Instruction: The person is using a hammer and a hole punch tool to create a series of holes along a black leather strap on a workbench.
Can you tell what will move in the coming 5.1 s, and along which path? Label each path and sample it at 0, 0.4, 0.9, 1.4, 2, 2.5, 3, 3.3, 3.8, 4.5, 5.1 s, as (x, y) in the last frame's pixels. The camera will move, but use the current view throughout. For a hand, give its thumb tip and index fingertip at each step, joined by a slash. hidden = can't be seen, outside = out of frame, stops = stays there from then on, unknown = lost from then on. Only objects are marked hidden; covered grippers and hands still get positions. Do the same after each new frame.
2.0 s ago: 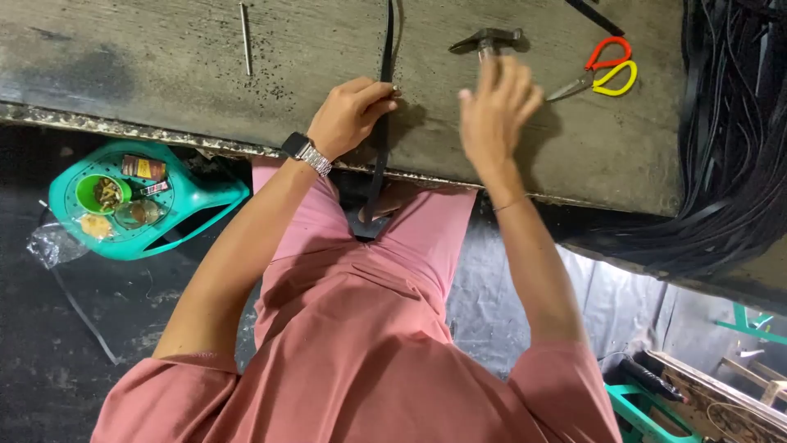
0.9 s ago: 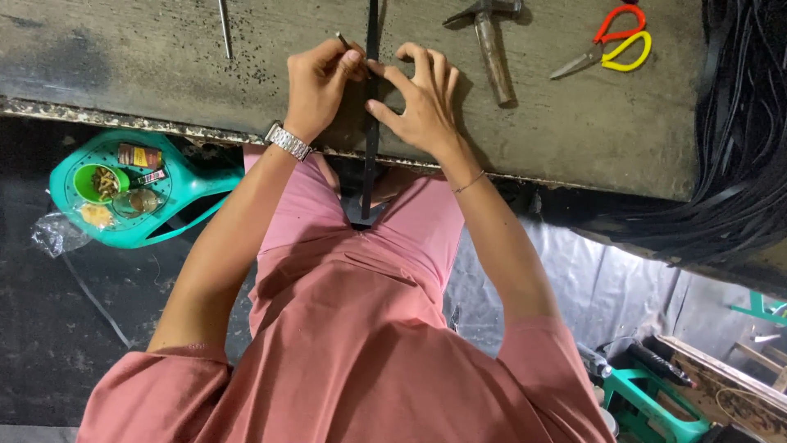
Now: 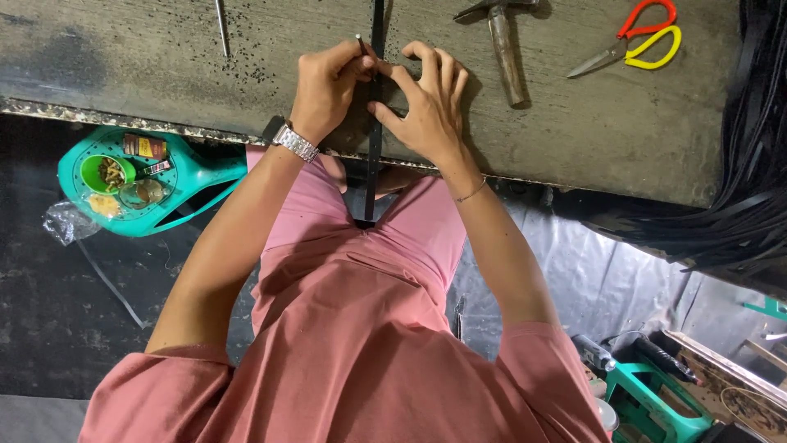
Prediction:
hammer with wooden handle: (504, 41) (501, 32) (435, 79) (430, 76) (509, 44) (498, 61) (498, 61) (498, 61) (498, 61) (499, 48) (462, 65)
thin dark metal hole punch: (364, 48) (380, 60) (386, 62) (383, 62) (384, 66) (377, 65) (354, 49) (353, 60) (359, 62) (376, 75) (378, 75)
left hand: (362, 55)/(369, 67) (380, 68)/(377, 69) (381, 70)/(382, 66) (380, 70)/(378, 71) (383, 72)/(380, 69) (380, 71)/(378, 75) (360, 45)/(363, 64) (361, 60)/(362, 77) (361, 66)/(366, 76) (379, 84)/(376, 79) (379, 81)/(376, 77)
right hand: (372, 104)/(384, 73) (493, 63)/(517, 39) (430, 110)/(448, 118) (432, 111)/(454, 130) (498, 66)/(522, 65) (369, 82)/(378, 72) (372, 123)/(380, 85) (367, 119)/(372, 72) (365, 116)/(372, 69) (493, 72)/(513, 66) (453, 110)/(476, 121)

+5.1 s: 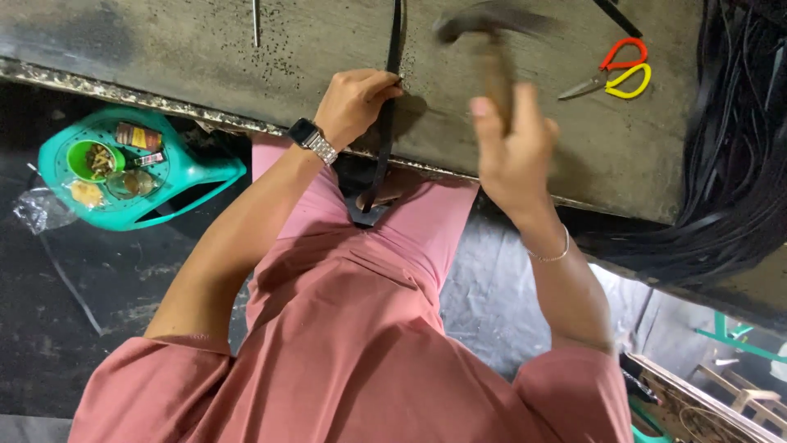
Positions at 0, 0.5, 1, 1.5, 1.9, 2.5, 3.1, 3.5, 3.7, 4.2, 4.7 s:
hammer with wooden handle: (494, 64) (523, 47) (516, 61) (516, 61) (516, 61) (516, 61) (512, 50) (441, 81) (542, 94) (584, 68) (513, 57)
thin dark metal hole punch: (398, 80) (400, 79) (404, 82) (351, 40) (381, 63) (384, 63) (396, 76) (395, 84) (398, 79) stops
black leather strap: (387, 117) (388, 116) (389, 117) (392, 102) (390, 108) (391, 110) (390, 112) (388, 116) (387, 118) (387, 120) (393, 112)
left hand: (398, 85)/(396, 82) (401, 90)/(396, 83) (401, 85)/(402, 83) (351, 32)/(361, 43) (388, 67)/(388, 75) (378, 69)/(389, 77) (395, 83)/(396, 86) (395, 85)/(399, 85) (395, 84)/(395, 83) (399, 89)/(398, 84) (408, 95)/(406, 80)
right hand: (481, 104)/(497, 118) (506, 71)/(521, 88) (390, 98)/(400, 91) (384, 112)/(395, 88) (385, 128)/(392, 79) (385, 127)/(393, 81) (508, 76)/(523, 57) (439, 114)/(450, 106) (508, 130)/(503, 115) (547, 96)/(544, 93) (448, 82)/(450, 63)

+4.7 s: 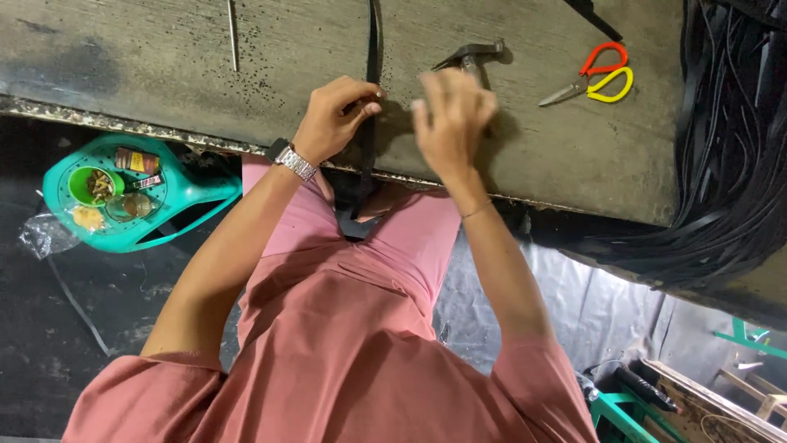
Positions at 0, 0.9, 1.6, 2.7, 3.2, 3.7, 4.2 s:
hammer with wooden handle: (471, 66) (471, 66) (471, 66) (455, 76) (487, 52) (477, 61) (477, 61)
thin dark metal hole punch: (379, 95) (355, 58) (361, 61) (382, 80) (380, 80) (375, 80) (328, 43)
black leather strap: (370, 126) (369, 114) (369, 112) (370, 122) (369, 120) (369, 124) (371, 108)
left hand: (383, 109)/(381, 95) (365, 63)/(365, 74) (364, 68)/(367, 79) (379, 89)/(378, 88) (376, 86)/(378, 84) (378, 84)/(379, 87) (334, 53)/(330, 57)
right hand: (424, 94)/(424, 76) (365, 123)/(371, 76) (364, 123)/(370, 77) (443, 111)/(453, 126) (473, 74)/(496, 75) (369, 101)/(374, 87) (371, 105)/(380, 66)

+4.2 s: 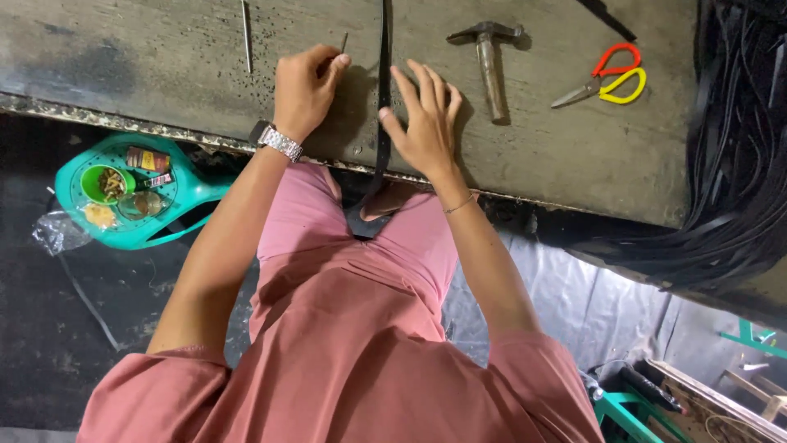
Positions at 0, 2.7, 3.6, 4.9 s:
thin dark metal hole punch: (342, 47) (346, 72) stops
left hand: (348, 57)/(343, 61) outside (376, 94)/(392, 89) (603, 209)/(608, 212)
right hand: (384, 108)/(393, 69) outside (565, 187)/(529, 177) (671, 260)/(662, 271)

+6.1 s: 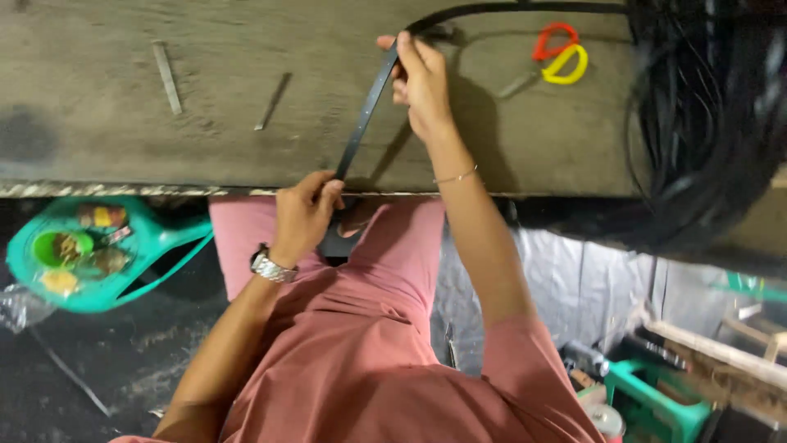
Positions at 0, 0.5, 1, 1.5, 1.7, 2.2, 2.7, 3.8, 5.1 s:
black leather strap: (384, 76) (322, 77) (329, 106) (296, 108) (266, 96) (238, 71) (257, 57) (233, 43) (341, 93)
left hand: (336, 183)/(338, 178) (331, 189)/(336, 200) (335, 185)/(335, 211) (315, 177)/(324, 181) (274, 147)/(289, 154) (234, 133)/(234, 132) (243, 98)/(226, 110) (246, 77)/(241, 97) (362, 190)/(363, 206)
right hand: (402, 35)/(378, 42) (323, 12)/outside (331, 134)/(311, 97) (364, 98)/(372, 51) (291, 120)/(335, 73) (332, 134)/(362, 92) (270, 143)/(308, 97) (289, 129)/(304, 79) (345, 113)/(346, 100)

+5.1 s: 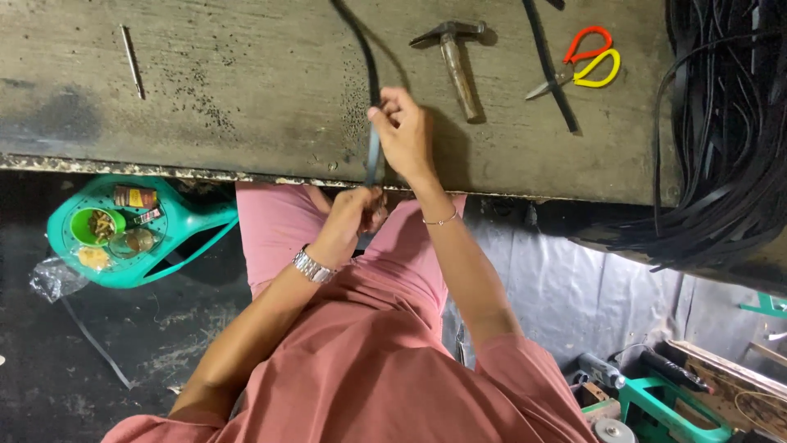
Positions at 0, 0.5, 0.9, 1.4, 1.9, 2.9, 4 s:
thin dark metal hole punch: hidden (313, 112) (368, 67) (354, 65) (315, 109) (327, 93) (350, 97)
black leather strap: (373, 92) (353, 89) (362, 95) (367, 74) (363, 104) (357, 114) (360, 124)
left hand: (380, 191)/(380, 206) (316, 128)/(322, 139) (365, 81)/(360, 73) (351, 66)/(350, 76) (311, 106)/(313, 123) (337, 102)/(338, 106) (354, 115)/(352, 109)
right hand: (373, 113)/(376, 99) (368, 141)/(368, 124) (367, 136)/(372, 119) (380, 115)/(385, 97) (372, 125)/(357, 103) (343, 167)/(353, 94) (346, 172)/(356, 94)

